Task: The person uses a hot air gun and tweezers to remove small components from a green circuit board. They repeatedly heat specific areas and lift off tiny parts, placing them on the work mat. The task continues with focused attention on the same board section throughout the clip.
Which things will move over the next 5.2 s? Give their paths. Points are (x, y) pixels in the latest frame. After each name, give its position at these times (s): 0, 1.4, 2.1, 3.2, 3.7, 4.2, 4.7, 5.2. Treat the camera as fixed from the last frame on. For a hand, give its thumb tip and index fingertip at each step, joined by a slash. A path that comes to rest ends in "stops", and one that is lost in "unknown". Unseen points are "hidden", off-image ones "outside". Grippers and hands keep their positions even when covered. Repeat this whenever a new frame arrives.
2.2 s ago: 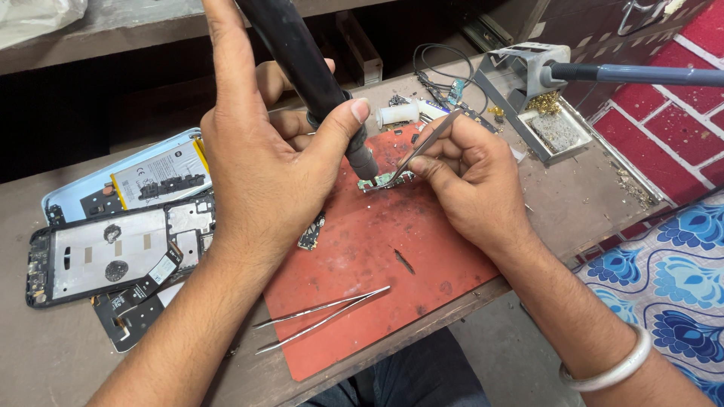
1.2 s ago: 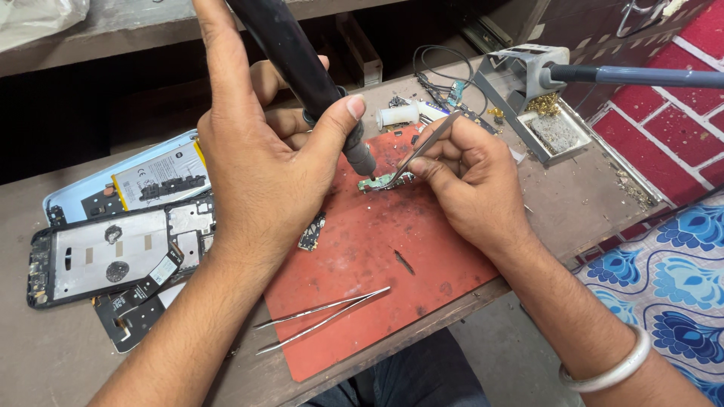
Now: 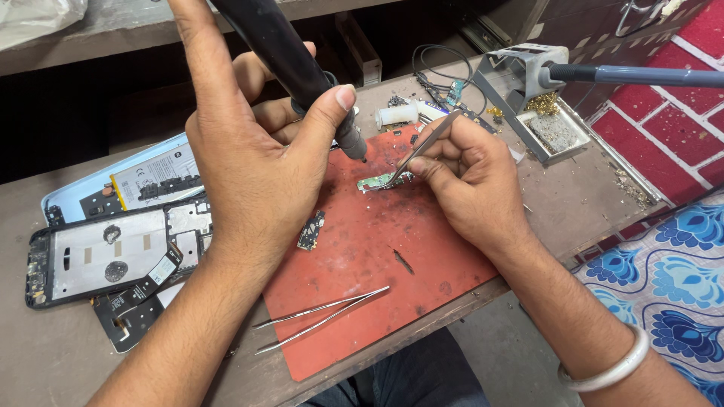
curved-tip metal tweezers: (424, 145) (424, 144) (424, 143) (425, 143) (428, 142) (423, 144) (422, 143) (457, 122)
right hand: (416, 160)/(415, 145) (415, 160)/(414, 145) (415, 160)/(414, 145) (416, 159)/(417, 144) (419, 159)/(419, 145) (415, 160)/(412, 141) (414, 160)/(410, 144) (446, 136)/(452, 119)

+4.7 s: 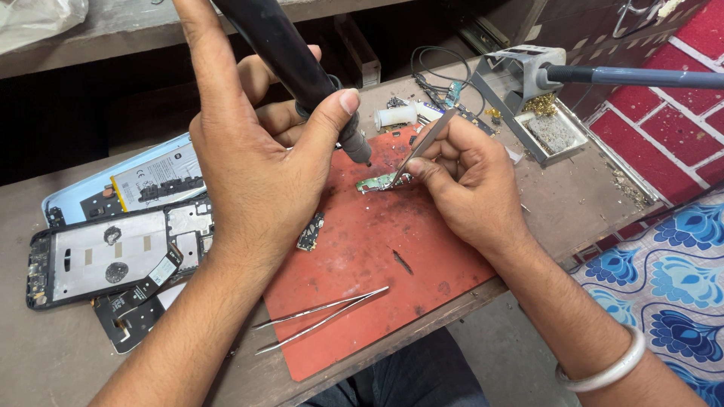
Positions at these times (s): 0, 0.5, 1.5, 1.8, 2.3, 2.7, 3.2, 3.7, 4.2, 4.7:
curved-tip metal tweezers: (421, 146) (456, 124) (426, 103) (425, 104) (424, 104) (424, 104) (434, 101) (427, 143) (413, 176) (403, 182)
left hand: (334, 101)/(176, 8) (332, 100)/(171, 9) (325, 104)/(159, 8) (329, 104)/(162, 8) (325, 107)/(162, 9) (323, 109)/(160, 10) (322, 106)/(157, 4) (323, 102)/outside (324, 104)/outside (333, 109)/outside
right hand: (413, 162)/(410, 146) (445, 139)/(451, 122) (427, 112)/(421, 104) (423, 114)/(419, 105) (422, 114)/(417, 107) (423, 114)/(418, 108) (433, 116)/(428, 105) (416, 159)/(421, 154) (399, 179)/(408, 182) (391, 187)/(400, 188)

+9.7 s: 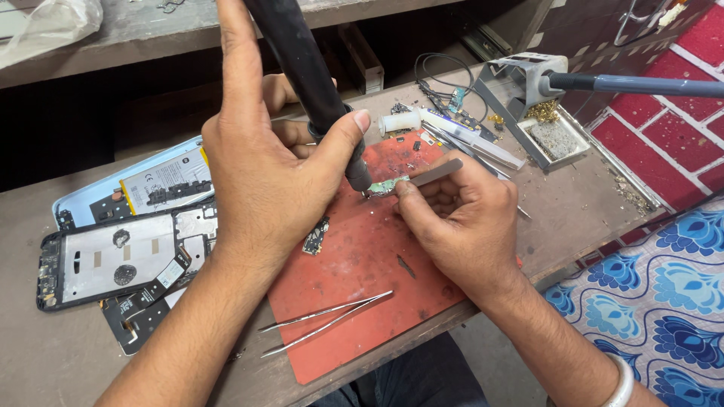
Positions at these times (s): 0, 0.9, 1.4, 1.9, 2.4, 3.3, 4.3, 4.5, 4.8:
black hot air gun: (317, 93) (314, 92) (306, 86) stops
curved-tip metal tweezers: (417, 180) (417, 180) (409, 185) (407, 189) (418, 181) (403, 184) (409, 214) (411, 219) (411, 221)
left hand: (350, 113)/outside (346, 117)/outside (335, 112)/outside stops
right hand: (403, 182)/(409, 181) (403, 182)/(410, 182) (397, 188)/(406, 188) (394, 190)/(407, 198) (405, 188)/(407, 185) (398, 191)/(398, 194) (425, 220)/(399, 202) (421, 222)/(399, 208) (420, 219)/(397, 211)

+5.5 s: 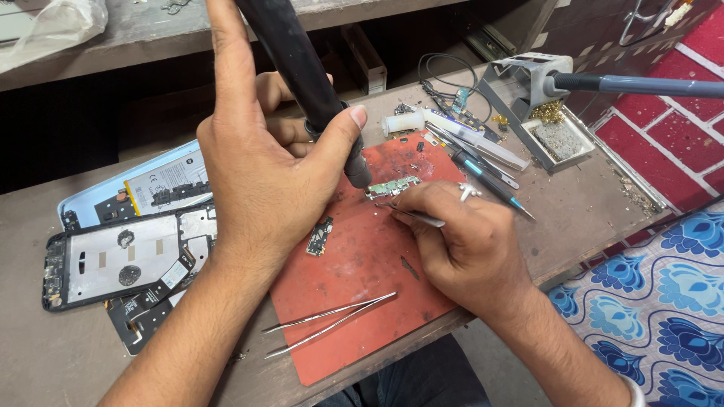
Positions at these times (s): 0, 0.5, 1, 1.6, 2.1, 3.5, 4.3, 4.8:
black hot air gun: (313, 89) (311, 90) (311, 89) (296, 81) stops
curved-tip metal tweezers: (413, 215) (415, 208) (411, 210) (411, 208) (414, 206) (456, 174) (446, 218) (432, 217)
left hand: (346, 112)/outside (346, 111)/outside (347, 109)/outside (327, 104)/(171, 6) (323, 106)/(169, 13) (327, 103)/(174, 7) stops
right hand: (415, 214)/(404, 205) (408, 210)/(407, 203) (402, 215)/(406, 205) (402, 212)/(403, 203) (407, 210)/(411, 198) (449, 173)/(447, 176) (436, 218)/(436, 204) (426, 219)/(428, 209)

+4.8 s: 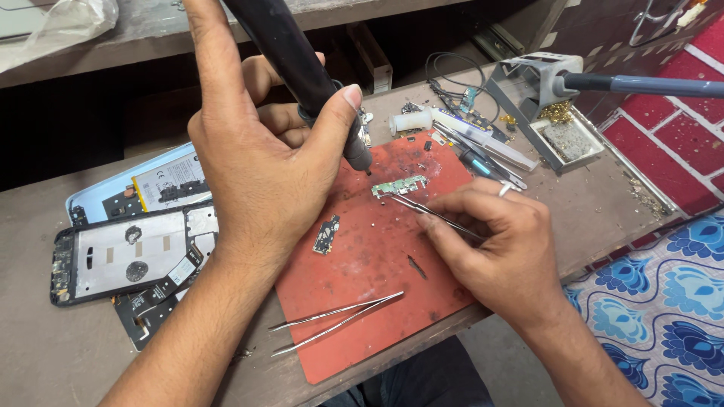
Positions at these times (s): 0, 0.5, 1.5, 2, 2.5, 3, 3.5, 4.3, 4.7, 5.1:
black hot air gun: (305, 76) (306, 78) (306, 77) (308, 78) (312, 82) (317, 88) (319, 89) (307, 79) stops
curved-tip metal tweezers: (437, 216) (437, 219) (434, 219) (437, 217) (423, 217) (421, 217) (421, 217) (439, 218) stops
left hand: (335, 98)/(184, 1) (334, 100)/(186, 1) (333, 102)/outside (337, 102)/(193, 3) (341, 103)/outside (350, 109)/outside (352, 105)/outside (335, 101)/(188, 1) stops
right hand: (431, 218)/(432, 207) (426, 223)/(427, 210) (426, 222)/(426, 212) (431, 216)/(430, 207) (416, 217)/(420, 209) (415, 217)/(416, 209) (415, 216)/(417, 210) (427, 211)/(428, 203) stops

